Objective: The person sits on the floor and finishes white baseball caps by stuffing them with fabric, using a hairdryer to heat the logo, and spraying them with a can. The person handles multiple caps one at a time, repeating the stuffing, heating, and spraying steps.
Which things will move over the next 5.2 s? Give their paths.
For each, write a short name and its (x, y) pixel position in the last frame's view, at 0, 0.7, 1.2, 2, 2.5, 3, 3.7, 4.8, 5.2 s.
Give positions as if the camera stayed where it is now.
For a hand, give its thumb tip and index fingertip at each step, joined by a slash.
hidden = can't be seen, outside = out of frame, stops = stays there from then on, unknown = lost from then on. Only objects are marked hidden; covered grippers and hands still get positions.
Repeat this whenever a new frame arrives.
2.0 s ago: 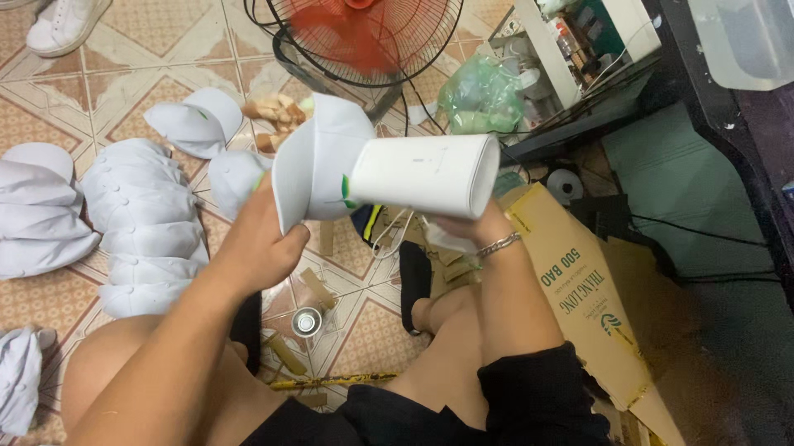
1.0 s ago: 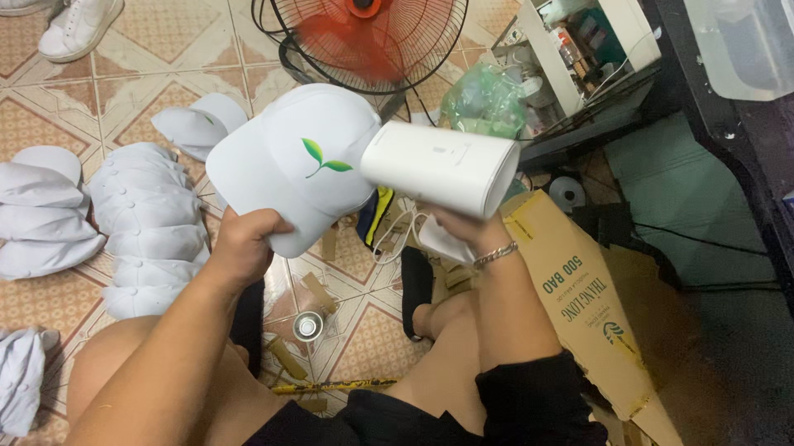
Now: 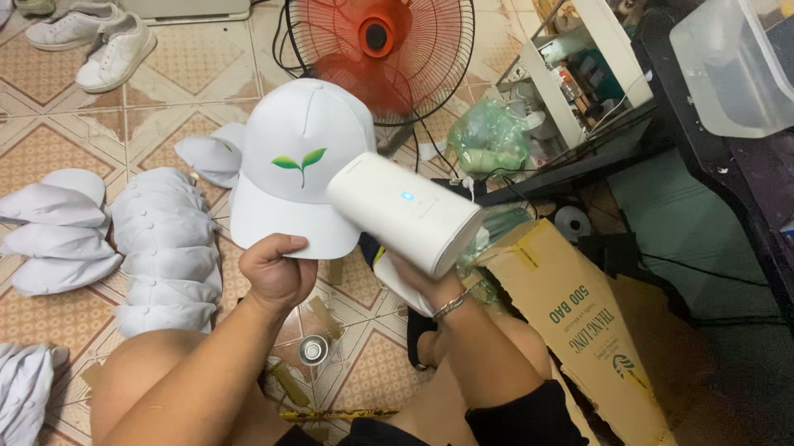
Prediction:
white baseball cap with green leaf logo: (301, 167) (304, 162) (313, 160) (309, 170) (295, 176) (233, 179) (209, 193) (224, 285) (171, 383)
white handheld hairdryer: (404, 214) (395, 223) (457, 188) (470, 209) (477, 212) (385, 224) (348, 266) stops
metal spray can: (313, 351) (313, 351) (313, 351) (313, 351) (313, 351) (313, 351) (313, 351) outside outside
green and brown fabric stuffing bundle: hidden hidden hidden (384, 229) (354, 193) (322, 155) (295, 153) hidden hidden
left hand: (295, 239)/(295, 188) (310, 245)/(318, 210) (262, 234)/(289, 172) (215, 236)/(263, 168) (194, 244)/(233, 170) (190, 207)/(206, 164) (160, 211)/(170, 204) (214, 388)/(210, 341) outside/(200, 416)
right hand: (382, 229)/(383, 211) (369, 237)/(376, 235) (421, 220)/(426, 211) (443, 226)/(450, 206) (436, 228)/(444, 203) (376, 252)/(383, 234) (355, 301)/(361, 271) outside/(504, 333) (340, 432)/(361, 383)

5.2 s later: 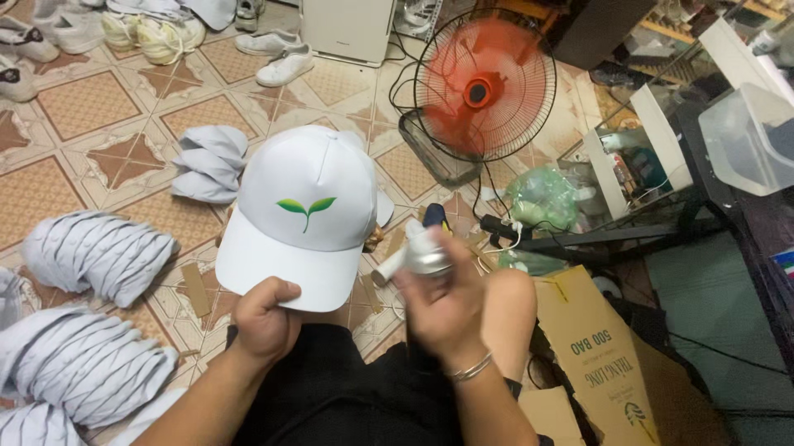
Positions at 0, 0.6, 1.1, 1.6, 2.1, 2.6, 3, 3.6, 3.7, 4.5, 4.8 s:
white baseball cap with green leaf logo: (299, 216) (317, 231) (321, 233) (338, 229) (348, 234) (320, 190) (331, 201) (359, 207) (364, 209) (401, 330) (401, 327)
metal spray can: (427, 263) (419, 265) (438, 280) (401, 286) (410, 271) (423, 263) (362, 300) stops
green and brown fabric stuffing bundle: hidden hidden hidden (258, 232) (269, 233) (247, 195) hidden hidden hidden (359, 355) (355, 360)
left hand: (288, 286)/(303, 250) (301, 306)/(320, 285) (308, 312)/(324, 299) (354, 314)/(354, 308) (355, 318)/(357, 286) (334, 264)/(330, 243) (325, 235)/(329, 220) (344, 226)/(349, 204) (344, 229)/(353, 209) (360, 417)/(406, 337) (347, 368)/(405, 341)
right hand: (403, 275)/(435, 233) (389, 280)/(423, 238) (402, 287)/(432, 248) (375, 295)/(403, 246) (388, 283)/(415, 235) (404, 255)/(444, 227) (355, 319)/(359, 290) (358, 325)/(376, 306) (370, 324)/(390, 317) (433, 322)/(417, 319) (432, 318)/(417, 313)

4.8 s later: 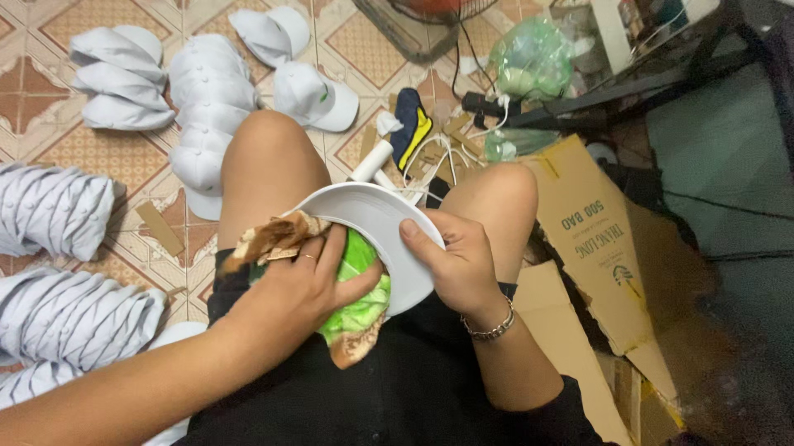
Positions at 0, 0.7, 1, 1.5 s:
white baseball cap with green leaf logo: (372, 238) (503, 112) (428, 98) (312, 107)
green and brown fabric stuffing bundle: (335, 275) (296, 136) (278, 119) (360, 139)
left hand: (325, 286)/(379, 251) (320, 150)/(285, 110) (310, 133)/(266, 128) (310, 129)/(297, 125)
right hand: (404, 223)/(389, 220) (551, 149)/(542, 141) (468, 170)/(473, 160) (526, 177)/(518, 179)

